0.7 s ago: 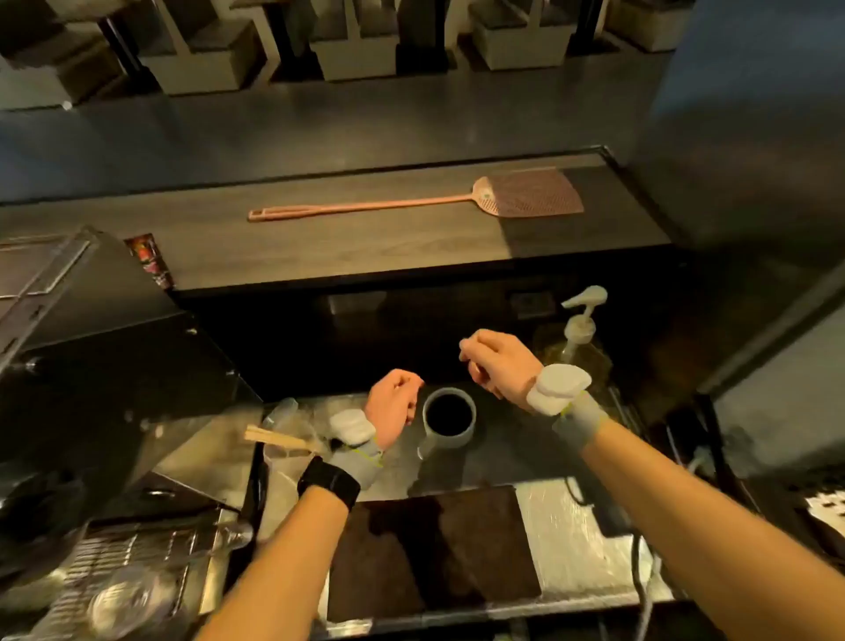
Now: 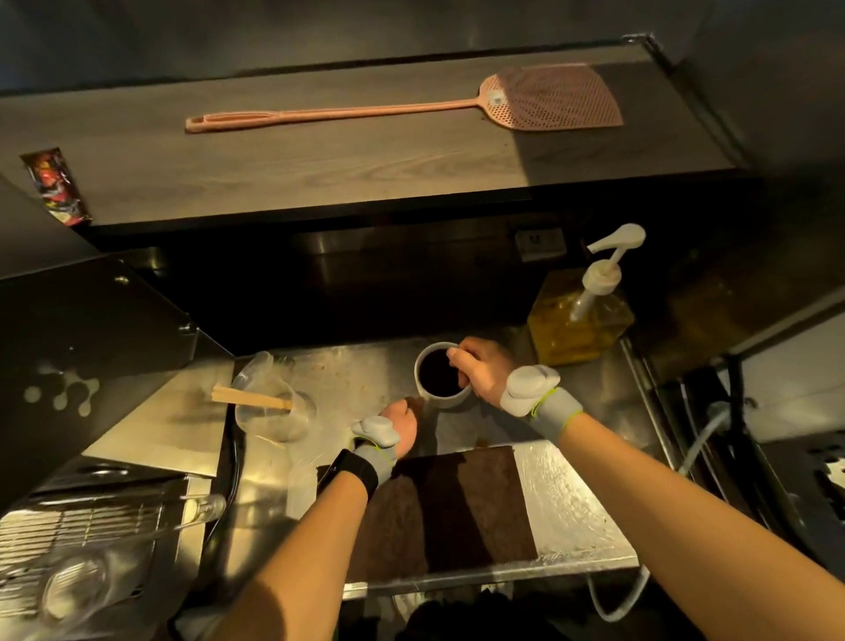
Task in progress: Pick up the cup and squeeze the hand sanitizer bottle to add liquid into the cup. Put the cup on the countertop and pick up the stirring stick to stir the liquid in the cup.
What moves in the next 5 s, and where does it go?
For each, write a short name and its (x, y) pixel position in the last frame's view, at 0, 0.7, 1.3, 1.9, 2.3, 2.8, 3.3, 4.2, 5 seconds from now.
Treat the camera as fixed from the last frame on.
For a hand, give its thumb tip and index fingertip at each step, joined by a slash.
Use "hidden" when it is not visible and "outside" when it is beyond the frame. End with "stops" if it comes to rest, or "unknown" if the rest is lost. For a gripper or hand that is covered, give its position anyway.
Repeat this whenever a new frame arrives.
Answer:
white cup of dark liquid: (441, 375) (530, 320) (561, 284) (561, 288) (556, 286) (475, 326) (354, 400) (316, 450) (316, 450)
left hand: (414, 403)/(413, 410) (484, 333)/(491, 363) (518, 285)/(515, 314) (522, 288)/(520, 316) (515, 289)/(511, 317) (430, 339)/(434, 373) (312, 434)/(321, 463) (276, 495)/(286, 491) (274, 501)/(282, 501)
right hand: (448, 347)/(455, 368) (617, 212)/(609, 232) (623, 214)/(609, 229) (616, 227)/(605, 244) (628, 216)/(615, 223) (511, 264)/(508, 275) (336, 339)/(341, 347) (224, 392)/(228, 386) (229, 408)/(235, 405)

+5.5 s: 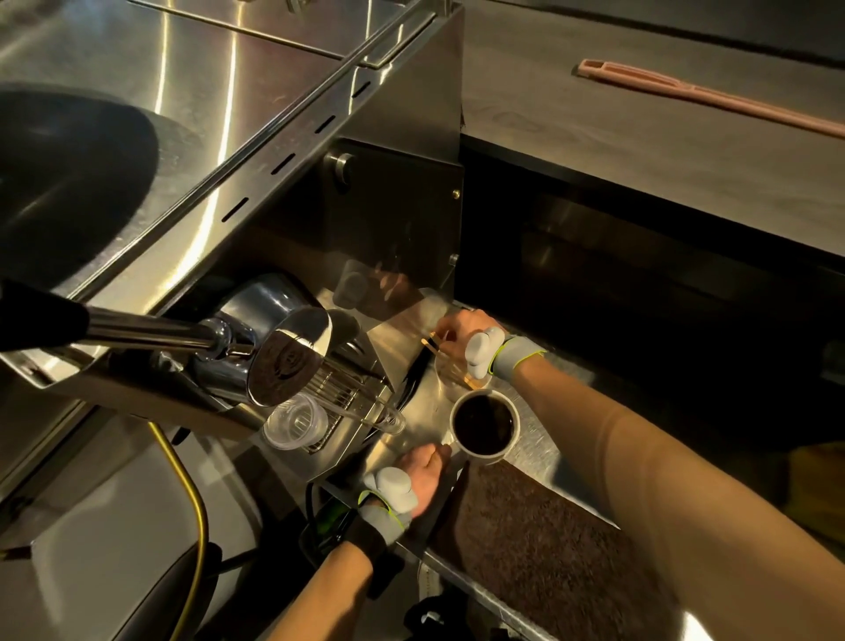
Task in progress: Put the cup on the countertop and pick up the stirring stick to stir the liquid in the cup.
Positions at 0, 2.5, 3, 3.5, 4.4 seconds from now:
wooden stirring stick: hidden hidden hidden (472, 422) (457, 498)

